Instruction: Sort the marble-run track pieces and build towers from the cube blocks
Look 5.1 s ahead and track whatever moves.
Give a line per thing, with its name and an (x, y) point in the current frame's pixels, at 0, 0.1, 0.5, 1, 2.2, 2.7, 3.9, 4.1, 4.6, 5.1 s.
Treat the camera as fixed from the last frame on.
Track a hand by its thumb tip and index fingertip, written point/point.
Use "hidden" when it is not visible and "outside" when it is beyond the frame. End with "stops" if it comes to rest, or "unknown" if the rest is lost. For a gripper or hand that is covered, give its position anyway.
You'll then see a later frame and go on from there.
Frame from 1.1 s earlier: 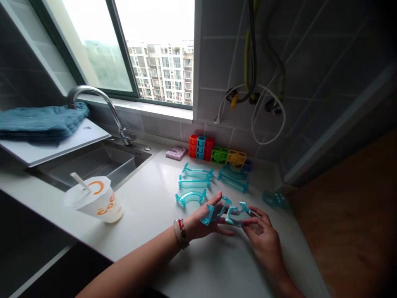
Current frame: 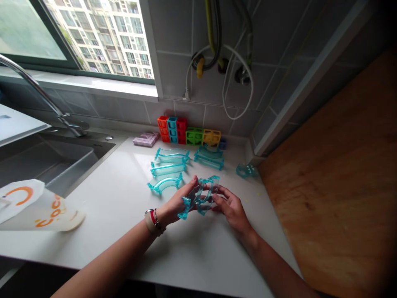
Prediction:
teal curved track piece: (192, 199) (193, 200) (197, 206) (192, 191) (205, 200) (205, 202) (198, 218) (191, 218) (190, 218) (190, 224)
teal curved track piece: (207, 193) (206, 194) (211, 196) (214, 197) (211, 200) (212, 202) (204, 224) (195, 229) (196, 232) (196, 236)
left hand: (198, 175)/(214, 186) (201, 178)/(212, 185) (205, 184)/(214, 187) (194, 171)/(202, 176) (206, 185)/(209, 178) (210, 195)/(210, 177) (197, 205)/(195, 197) (188, 207)/(185, 197) (186, 210)/(182, 201) (189, 215)/(185, 204)
right hand: (214, 194)/(211, 186) (213, 195)/(212, 185) (214, 195)/(215, 186) (215, 197)/(217, 184) (214, 198)/(215, 185) (214, 198)/(213, 186) (210, 212)/(208, 211) (206, 231)/(207, 230) (199, 245)/(201, 234) (199, 251)/(200, 247)

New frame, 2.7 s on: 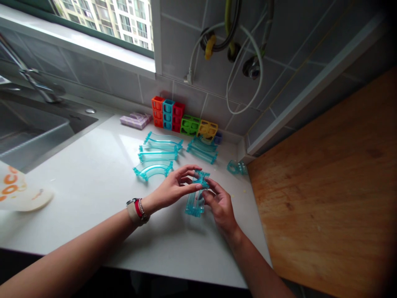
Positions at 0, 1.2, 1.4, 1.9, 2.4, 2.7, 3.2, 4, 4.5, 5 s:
teal curved track piece: (194, 195) (186, 199) (179, 197) (178, 196) (178, 201) (179, 197) (181, 197) (184, 197) (188, 197) (188, 197)
teal curved track piece: (200, 195) (192, 202) (184, 203) (183, 204) (183, 207) (184, 205) (185, 204) (188, 192) stops
left hand: (201, 188)/(202, 170) (184, 197)/(183, 188) (175, 197)/(173, 187) (173, 201)/(169, 191) stops
right hand: (203, 192)/(204, 179) (198, 205)/(195, 204) (192, 223)/(192, 222) (183, 236)/(185, 226) (182, 242)/(182, 238) (176, 253)/(179, 244) (180, 248)/(184, 242) (191, 224)/(194, 215) (203, 217)/(207, 207) (202, 219)/(206, 209)

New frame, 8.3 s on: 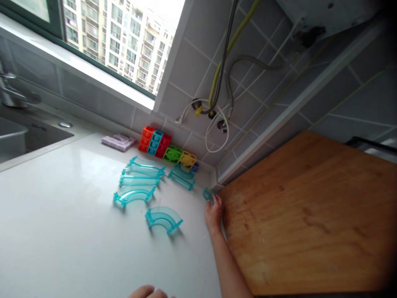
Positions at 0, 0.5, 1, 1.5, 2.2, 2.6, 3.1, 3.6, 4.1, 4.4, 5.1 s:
right hand: (211, 201)/(212, 195) (210, 199)/(206, 193) (209, 198)/(213, 195) (209, 196)/(215, 193) (209, 198)/(218, 190) (202, 199)/(206, 190) (204, 200)/(207, 193) (209, 199)/(211, 197) (209, 202)/(208, 198) (207, 201)/(208, 195) (193, 204)/(189, 202)

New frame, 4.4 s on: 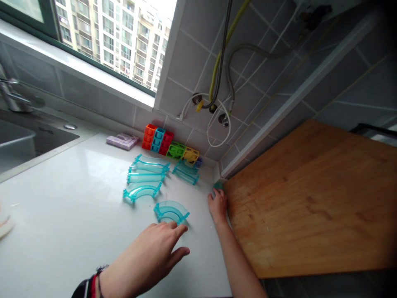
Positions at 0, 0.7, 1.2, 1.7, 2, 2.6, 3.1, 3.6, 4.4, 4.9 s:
pink snake twist puzzle: (122, 141) (122, 141) (122, 141) (129, 142) (126, 141) (120, 143) (121, 139) (137, 150) (119, 157) (144, 143)
left hand: (187, 249)/(188, 237) (183, 244)/(183, 232) (178, 179)/(172, 184) (138, 145)/(133, 140) (133, 148)/(128, 143) (123, 147)/(118, 142) (129, 147)/(122, 137) (139, 136)/(135, 134) (125, 153)/(120, 150) (157, 145)/(156, 141)
right hand: (212, 194)/(212, 188) (198, 197)/(194, 195) (196, 197)/(192, 197) (195, 196)/(191, 196) (195, 196)/(191, 196) (196, 195)/(191, 196) (197, 195)/(192, 196) stops

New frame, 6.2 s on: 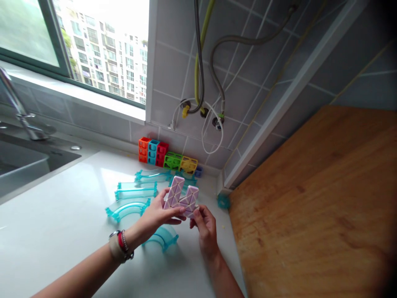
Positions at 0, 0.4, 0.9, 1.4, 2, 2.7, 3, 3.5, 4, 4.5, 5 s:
pink snake twist puzzle: (181, 197) (182, 196) (189, 198) (189, 198) (187, 197) (186, 199) (186, 204) (189, 203) (188, 203) (188, 205) (188, 207)
left hand: (188, 209)/(180, 194) (188, 209)/(181, 197) (188, 214)/(186, 195) (188, 216)/(187, 196) (187, 213)/(187, 208) (188, 217)/(186, 213) (193, 227)/(185, 237) (193, 230)/(190, 234) (193, 231)/(193, 230) (192, 238)/(195, 227) (189, 232)/(191, 226)
right hand: (197, 210)/(193, 216) (193, 215)/(190, 219) (189, 219)/(182, 220) (190, 219)/(184, 225) (188, 219)/(185, 218) (189, 220)/(184, 219) (191, 223)/(184, 231) (194, 220)/(187, 237) (196, 218)/(189, 239) (195, 218)/(197, 240) (192, 217)/(195, 237)

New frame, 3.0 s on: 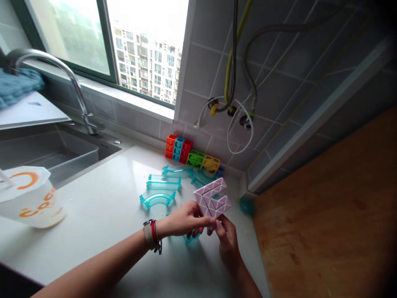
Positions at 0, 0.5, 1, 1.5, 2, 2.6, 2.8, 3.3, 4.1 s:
pink snake twist puzzle: (212, 199) (215, 199) (214, 199) (214, 201) (214, 203) (213, 192) (214, 196) (212, 191) (219, 196)
left hand: (219, 223)/(210, 232) (221, 226)/(216, 230) (221, 228)/(218, 226) (219, 234)/(221, 224) (216, 228)/(217, 222) (217, 217)/(209, 227) (217, 224)/(209, 226) (213, 206)/(208, 213) (211, 198)/(211, 199)
right hand: (217, 219)/(209, 226) (220, 217)/(212, 233) (223, 216)/(214, 235) (221, 215)/(221, 237) (217, 214)/(220, 234) (215, 219)/(210, 235) (219, 216)/(207, 235) (216, 219)/(215, 229) (251, 211)/(230, 205)

